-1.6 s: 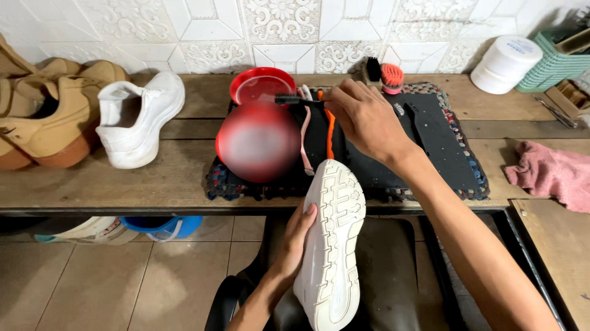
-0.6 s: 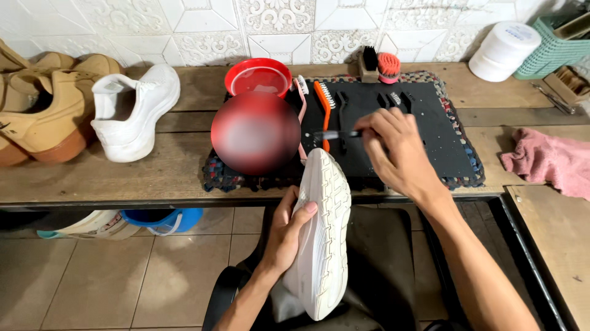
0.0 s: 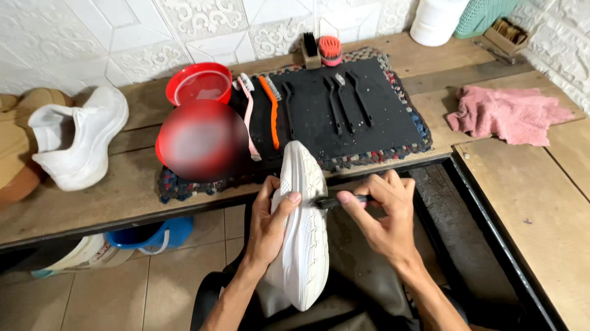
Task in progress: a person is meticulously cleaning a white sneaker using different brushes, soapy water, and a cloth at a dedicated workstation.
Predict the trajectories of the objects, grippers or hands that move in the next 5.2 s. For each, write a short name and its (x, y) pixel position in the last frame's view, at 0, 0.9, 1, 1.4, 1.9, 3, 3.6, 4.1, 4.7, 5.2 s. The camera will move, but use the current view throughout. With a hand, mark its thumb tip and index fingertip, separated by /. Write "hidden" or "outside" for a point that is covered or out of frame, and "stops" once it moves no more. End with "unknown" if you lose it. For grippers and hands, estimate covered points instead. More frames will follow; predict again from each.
white sneaker: (302, 225) (289, 216) (293, 212) (291, 192) (297, 177) (290, 178) (299, 175) (285, 178) (302, 187) (306, 215)
small black brush: (343, 200) (334, 201) (326, 202) (348, 181) (330, 189) (343, 209) (327, 225) (347, 203) (321, 235) (326, 201)
left hand: (298, 199)/(292, 198) (286, 188)/(278, 186) (288, 182)/(281, 179) (286, 162)/(274, 163) (289, 150)/(279, 155) (282, 145)/(270, 152) (300, 131)/(290, 126) (275, 150)/(267, 133) (286, 158)/(290, 140) (296, 185)/(303, 165)
right hand: (339, 201)/(356, 212) (329, 194)/(345, 205) (321, 198)/(339, 208) (337, 181)/(352, 191) (324, 187)/(341, 195) (337, 199)/(352, 207) (327, 211)/(342, 215) (342, 197)/(353, 208) (322, 219)/(339, 213) (328, 184)/(346, 180)

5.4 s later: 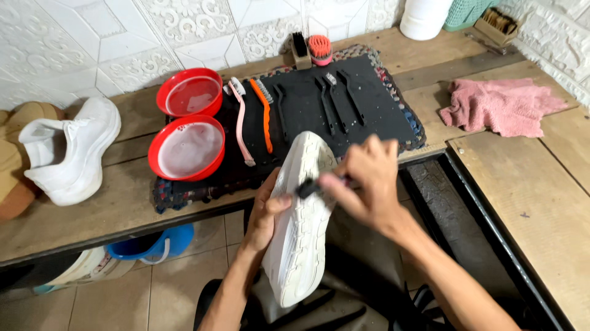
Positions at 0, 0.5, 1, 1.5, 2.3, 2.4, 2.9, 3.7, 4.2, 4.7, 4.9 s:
white sneaker: (300, 221) (296, 221) (292, 222) (282, 231) (269, 227) (267, 227) (292, 222) (277, 194) (255, 169) (255, 160) (271, 176)
small black brush: (326, 182) (323, 185) (314, 186) (342, 107) (291, 96) stops
pink cloth: (501, 107) (501, 107) (501, 107) (501, 107) (501, 107) (501, 107) (425, 96) (351, 191) (306, 276) (284, 264) (343, 157)
left hand: (289, 195)/(297, 175) (293, 215)/(294, 197) (289, 228)/(292, 204) (266, 230)/(272, 196) (246, 224)/(261, 189) (242, 221)/(257, 187) (272, 202)/(288, 175) (255, 168)/(263, 143) (220, 148)/(249, 129) (249, 150)/(237, 150) (274, 160)/(259, 161)
right hand: (325, 168)/(343, 172) (323, 169)/(340, 182) (314, 173)/(333, 183) (341, 109)/(353, 121) (311, 79)/(323, 87) (361, 65)/(381, 61) (428, 103)/(428, 106) (363, 191)/(352, 184) (323, 253)/(302, 259) (326, 253)/(303, 253) (368, 178)/(355, 165)

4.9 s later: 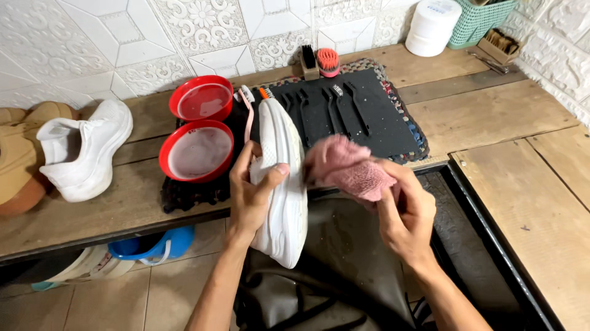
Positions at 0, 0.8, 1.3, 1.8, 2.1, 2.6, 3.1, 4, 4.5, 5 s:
white sneaker: (279, 184) (298, 188) (290, 182) (297, 210) (309, 222) (295, 200) (296, 183) (350, 239) (302, 212) (306, 223)
pink cloth: (348, 168) (292, 184) (359, 232) (315, 186) (325, 128) (317, 168) (349, 247) (436, 181) (337, 223) (337, 158)
left hand: (283, 169)/(268, 170) (281, 156)/(283, 170) (275, 161)/(272, 176) (297, 188)/(299, 196) (306, 205)/(300, 218) (288, 158)/(290, 173) (266, 153)/(275, 172) (345, 229)/(345, 213) (292, 183)/(292, 172) (296, 174)/(299, 163)
right hand: (372, 189)/(359, 176) (325, 216)/(312, 208) (372, 246)/(368, 227) (323, 188)/(312, 173) (335, 126)/(331, 115) (334, 212)/(313, 206) (344, 269)/(369, 244) (407, 162)/(384, 142) (351, 261)/(329, 262) (341, 210)/(321, 185)

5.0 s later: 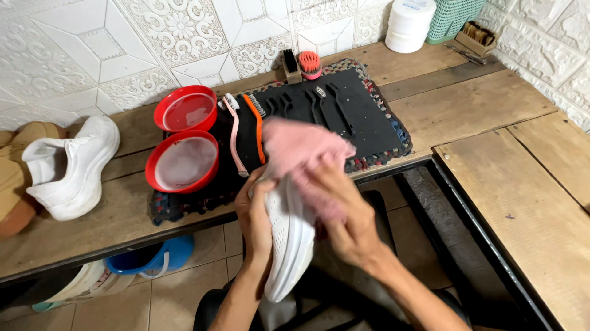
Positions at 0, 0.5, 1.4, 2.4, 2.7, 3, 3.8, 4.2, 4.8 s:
white sneaker: (288, 225) (271, 209) (304, 239) (298, 212) (301, 235) (307, 247) (306, 237) (284, 238) (277, 235)
pink cloth: (306, 161) (372, 176) (333, 164) (302, 232) (357, 171) (305, 183) (312, 169) (343, 156) (321, 196)
left hand: (275, 178)/(278, 167) (252, 174)/(260, 162) (289, 214)/(303, 206) (272, 179)/(285, 200) (279, 190)/(286, 213) (278, 192)/(288, 211) (278, 184)/(295, 199) (248, 186)/(265, 205) (237, 174)/(256, 194)
right hand: (318, 211)/(297, 188) (407, 157)/(366, 178) (329, 202)/(324, 153) (285, 244)/(292, 250) (347, 161)/(349, 174) (294, 185)/(309, 197) (316, 169)/(327, 177) (326, 156)/(327, 169) (311, 172)/(310, 192)

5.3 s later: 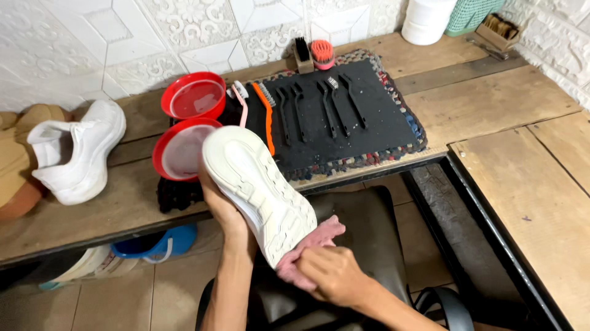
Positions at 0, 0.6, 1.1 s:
white sneaker: (258, 195) (252, 180) (237, 170)
pink cloth: (309, 250) (327, 210) (298, 248)
left hand: (207, 161)/(225, 147) (217, 149)/(235, 134) (194, 145)/(216, 126)
right hand: (302, 266)/(307, 271) (329, 217)/(339, 198) (326, 255)/(313, 241)

